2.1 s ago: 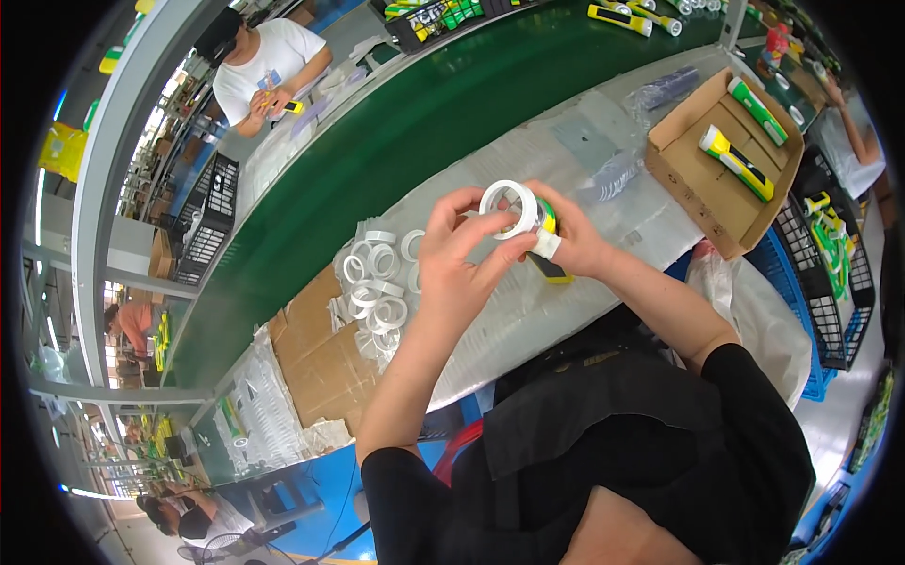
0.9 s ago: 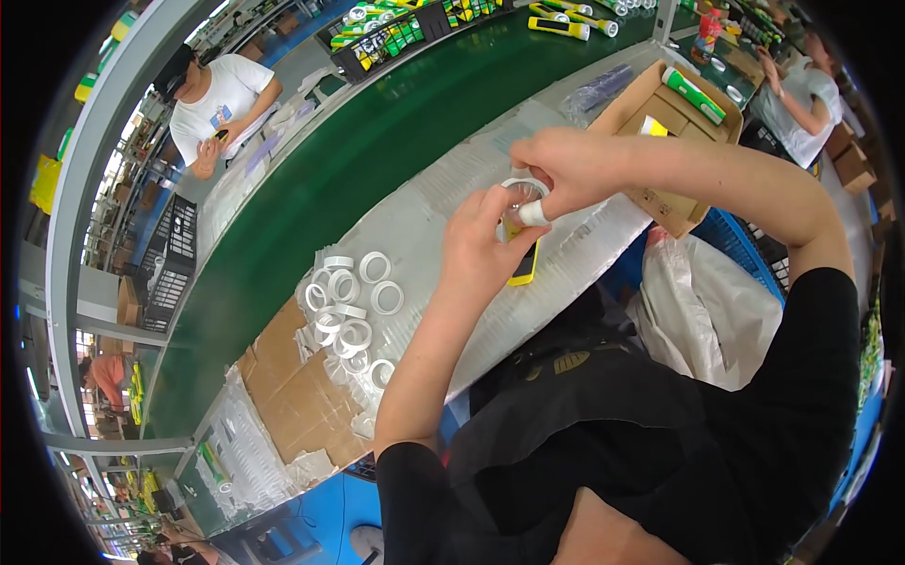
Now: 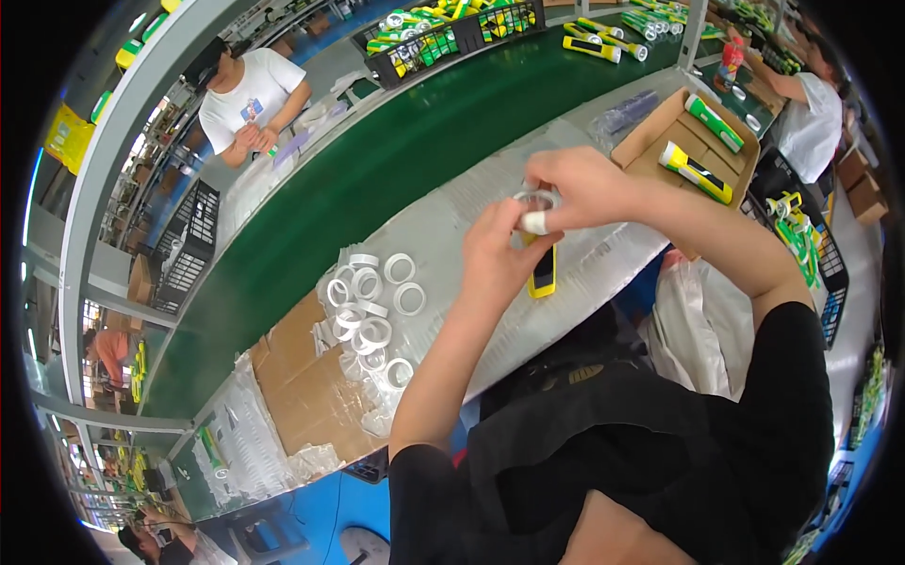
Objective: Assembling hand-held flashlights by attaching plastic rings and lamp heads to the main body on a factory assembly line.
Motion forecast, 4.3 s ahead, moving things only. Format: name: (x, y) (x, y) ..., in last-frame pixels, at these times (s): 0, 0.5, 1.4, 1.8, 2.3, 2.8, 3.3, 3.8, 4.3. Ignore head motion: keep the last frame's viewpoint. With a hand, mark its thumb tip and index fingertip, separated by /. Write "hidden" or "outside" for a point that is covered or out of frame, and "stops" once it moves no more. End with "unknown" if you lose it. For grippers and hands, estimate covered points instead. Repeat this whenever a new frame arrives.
green and yellow flashlight: (542, 261) (538, 263) (725, 130) (700, 144) stops
pile of white plastic rings: (371, 311) (371, 311) (371, 311) (371, 311) (378, 312) (465, 267) stops
left hand: (552, 231)/(532, 206) (538, 243)/(523, 217) (493, 314)/(466, 259) (419, 378)/(364, 329) (431, 368)/(389, 308) (481, 324)/(467, 267) (431, 288)/(402, 244) (174, 367)/(53, 228) (129, 442)/(43, 307)
right hand: (524, 228)/(536, 185) (517, 238)/(512, 174) (735, 149)/(736, 127) (500, 271)/(464, 215) (371, 297)/(357, 287) (453, 248)/(443, 245) (472, 169)/(466, 157) (534, 127)/(516, 107) (830, 341)/(779, 345)

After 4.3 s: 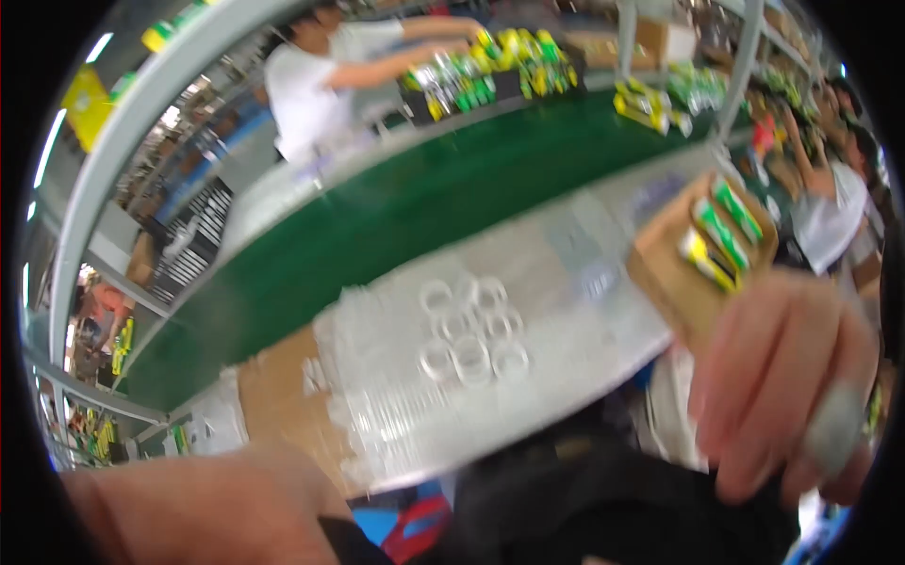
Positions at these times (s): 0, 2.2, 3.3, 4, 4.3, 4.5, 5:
green and yellow flashlight: hidden hidden (408, 215) (371, 335) (391, 342) (397, 322) (431, 363)
green and yellow flashlight: hidden hidden (358, 211) (347, 322) (356, 345) (354, 365) (354, 365)
green and yellow flashlight: hidden hidden (434, 226) (434, 226) (357, 242) (304, 261) (307, 364)
pair of yellow flashlights: hidden hidden (349, 252) (287, 355) stops
right hand: (813, 488)/(770, 500) (555, 308)/(549, 276) (399, 225)/(402, 218) (357, 350)/(362, 342) (381, 353)/(381, 340) (389, 339)/(380, 318) (431, 373)/(408, 356)

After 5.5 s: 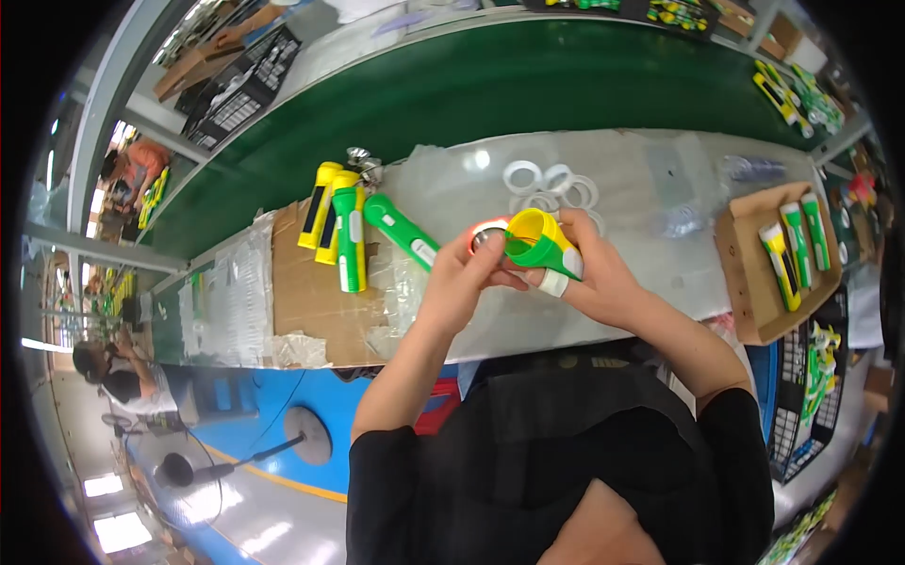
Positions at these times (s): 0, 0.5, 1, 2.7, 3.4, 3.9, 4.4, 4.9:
green and yellow flashlight: (544, 247) (669, 335) (705, 337) (728, 322) (718, 267) (696, 224) (705, 238) (710, 244)
white plastic ring: (522, 177) (522, 177) (522, 177) (522, 177) (522, 177) (572, 159) (667, 199) (663, 190)
left hand: (496, 234)/(511, 214) (601, 219)/(625, 226) (665, 259)/(678, 260) (673, 286)/(694, 256) (553, 180)/(544, 137) (559, 164)/(555, 127) (646, 228)/(655, 201) (640, 236)/(649, 195)
right hand: (534, 277)/(547, 225) (631, 317)/(615, 281) (666, 318)/(642, 286) (693, 291)/(672, 262) (681, 238)/(659, 206) (640, 202)/(635, 177) (635, 219)/(635, 179) (638, 221)/(629, 184)

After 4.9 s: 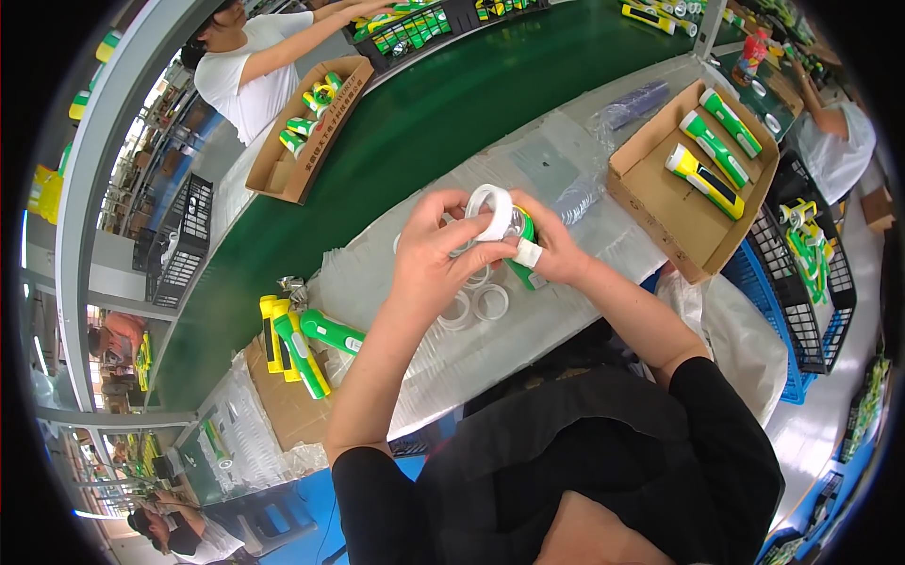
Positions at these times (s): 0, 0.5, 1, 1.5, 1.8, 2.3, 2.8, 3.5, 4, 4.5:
green and yellow flashlight: (523, 251) (537, 265) (542, 266) (548, 267) (540, 261) (542, 313) (704, 174) (713, 168) stops
green and yellow flashlight: (332, 333) (332, 333) (332, 333) (332, 333) (332, 333) (332, 333) (332, 333) (451, 303) (530, 339) (559, 338)
white plastic ring: (489, 212) (540, 220) (546, 209) (553, 215) (546, 208) (519, 254) (677, 132) (686, 140) stops
left hand: (509, 256)/(497, 215) (549, 259)/(539, 215) (566, 242)/(552, 206) (560, 244)/(556, 212) (555, 235)/(548, 208) (527, 259)/(505, 244) (394, 274)/(365, 253) (446, 320)/(441, 300) (442, 267)/(474, 247) (516, 273)/(521, 258)
right hand: (502, 243)/(486, 210) (562, 244)/(546, 200) (560, 223)/(570, 194) (554, 243)/(566, 196) (551, 239)/(553, 184) (523, 350)/(514, 326) (701, 182)/(702, 148) (412, 291)/(405, 278) (493, 360)/(476, 317) (529, 325)/(514, 297)

